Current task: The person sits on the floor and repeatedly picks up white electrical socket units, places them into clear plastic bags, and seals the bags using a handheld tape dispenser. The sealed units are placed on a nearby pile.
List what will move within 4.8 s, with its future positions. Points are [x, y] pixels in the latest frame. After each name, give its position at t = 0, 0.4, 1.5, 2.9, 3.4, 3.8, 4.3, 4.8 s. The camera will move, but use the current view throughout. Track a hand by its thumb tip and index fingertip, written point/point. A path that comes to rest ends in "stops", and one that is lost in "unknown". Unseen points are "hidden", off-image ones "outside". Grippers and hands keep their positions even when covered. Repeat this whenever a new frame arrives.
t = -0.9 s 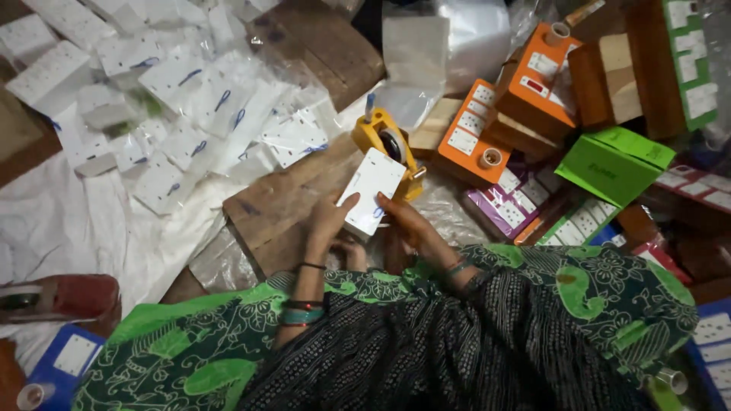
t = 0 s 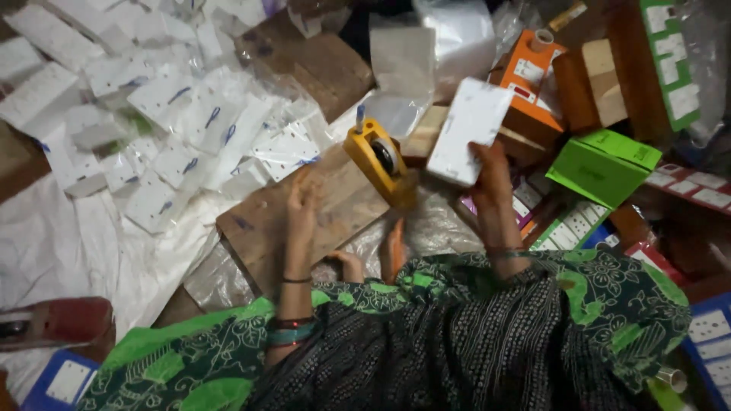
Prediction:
white socket box: [469, 131] [353, 200] [334, 199] hidden hidden hidden outside outside
left hand: [318, 184]/[310, 169] [363, 200]/[325, 181] [337, 188]/[353, 175] outside outside unknown
right hand: [469, 147]/[469, 135] [360, 223]/[371, 185] [377, 216]/[370, 187] [401, 181]/[396, 171] [396, 195]/[390, 188] [394, 195]/[390, 189] [394, 207]/[389, 200] [383, 223]/[377, 218]

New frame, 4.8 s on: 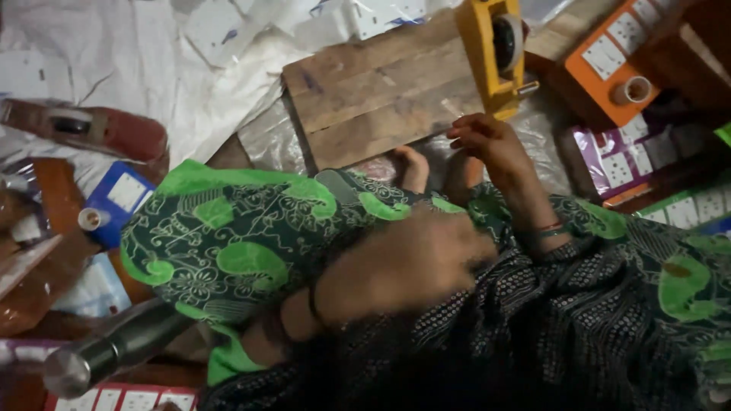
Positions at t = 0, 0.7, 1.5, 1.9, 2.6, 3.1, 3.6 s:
white socket unit in clear plastic bag: [388, 14] [388, 14] [473, 118] [458, 144] [462, 146] [439, 117] [443, 125]
left hand: [471, 286]/[483, 263] [373, 1]/outside [458, 136]/[454, 89] [461, 140]/[453, 113] [472, 150]/[453, 102] [433, 136]/[433, 85] [438, 147]/[432, 83]
right hand: [464, 132]/[458, 124] [456, 140]/[451, 136] [504, 92]/[495, 75] [458, 110]/[468, 80] [473, 104]/[474, 87] [482, 89]/[484, 81] [455, 119]/[465, 83]

